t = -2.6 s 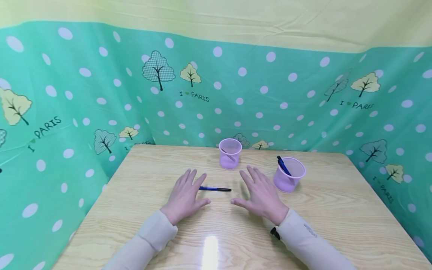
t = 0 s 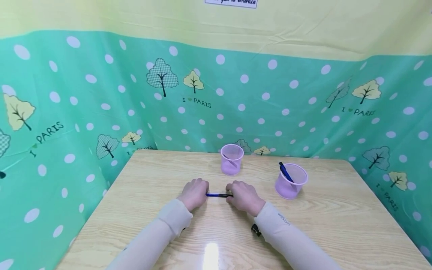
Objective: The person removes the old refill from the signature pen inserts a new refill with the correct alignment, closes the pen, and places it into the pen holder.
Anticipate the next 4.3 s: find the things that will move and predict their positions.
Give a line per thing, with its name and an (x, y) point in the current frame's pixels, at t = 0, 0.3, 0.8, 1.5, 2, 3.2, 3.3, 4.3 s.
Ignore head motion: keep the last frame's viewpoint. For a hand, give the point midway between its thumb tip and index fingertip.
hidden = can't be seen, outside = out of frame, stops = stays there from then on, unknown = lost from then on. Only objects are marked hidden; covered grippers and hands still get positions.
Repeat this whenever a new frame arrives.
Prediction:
blue pen barrel: (212, 195) (212, 195) (213, 196) (214, 195) (216, 194) (221, 194) stops
black pen grip section with refill: (226, 196) (226, 195) (225, 196) (228, 195) (230, 194) (235, 194) stops
left hand: (201, 197) (200, 197) (200, 198) (203, 197) (207, 196) (216, 196) stops
right hand: (224, 197) (225, 199) (226, 199) (227, 198) (227, 197) (234, 196) stops

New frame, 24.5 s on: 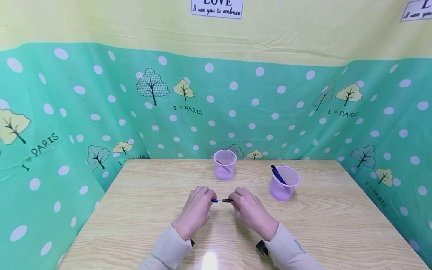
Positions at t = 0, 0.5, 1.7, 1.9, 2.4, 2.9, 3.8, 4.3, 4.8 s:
blue pen barrel: (214, 201) (212, 200) (209, 199) (208, 199) (207, 199) (205, 199) (203, 204) (202, 209) (202, 212)
left hand: (210, 203) (208, 203) (205, 202) (204, 202) (202, 201) (201, 201) (197, 207) (195, 211) (194, 214)

